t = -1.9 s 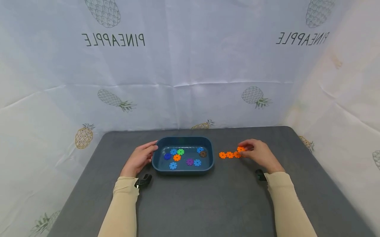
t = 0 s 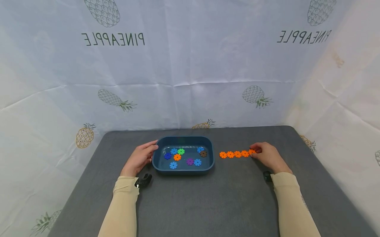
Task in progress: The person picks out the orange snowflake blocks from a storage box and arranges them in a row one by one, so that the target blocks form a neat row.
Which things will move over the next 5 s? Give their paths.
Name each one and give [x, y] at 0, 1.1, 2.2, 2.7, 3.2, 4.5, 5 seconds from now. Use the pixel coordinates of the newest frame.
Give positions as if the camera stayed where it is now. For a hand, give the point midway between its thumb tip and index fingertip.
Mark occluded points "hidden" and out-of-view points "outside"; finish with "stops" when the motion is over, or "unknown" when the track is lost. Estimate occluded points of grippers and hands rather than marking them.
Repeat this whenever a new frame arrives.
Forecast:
orange snowflake block: [177, 157] [177, 157] [175, 158] [175, 157] [176, 154] [219, 145] [247, 145]
right hand: [252, 153] [199, 141] [172, 160] [171, 161] [174, 158] [218, 147] [246, 147]

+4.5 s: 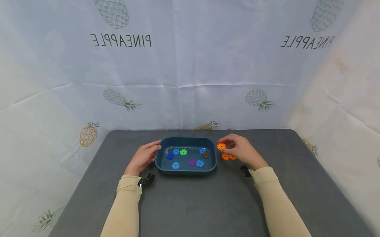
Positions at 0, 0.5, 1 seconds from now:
orange snowflake block: [221, 146] [249, 147] [260, 152]
right hand: [220, 148] [249, 149] [260, 154]

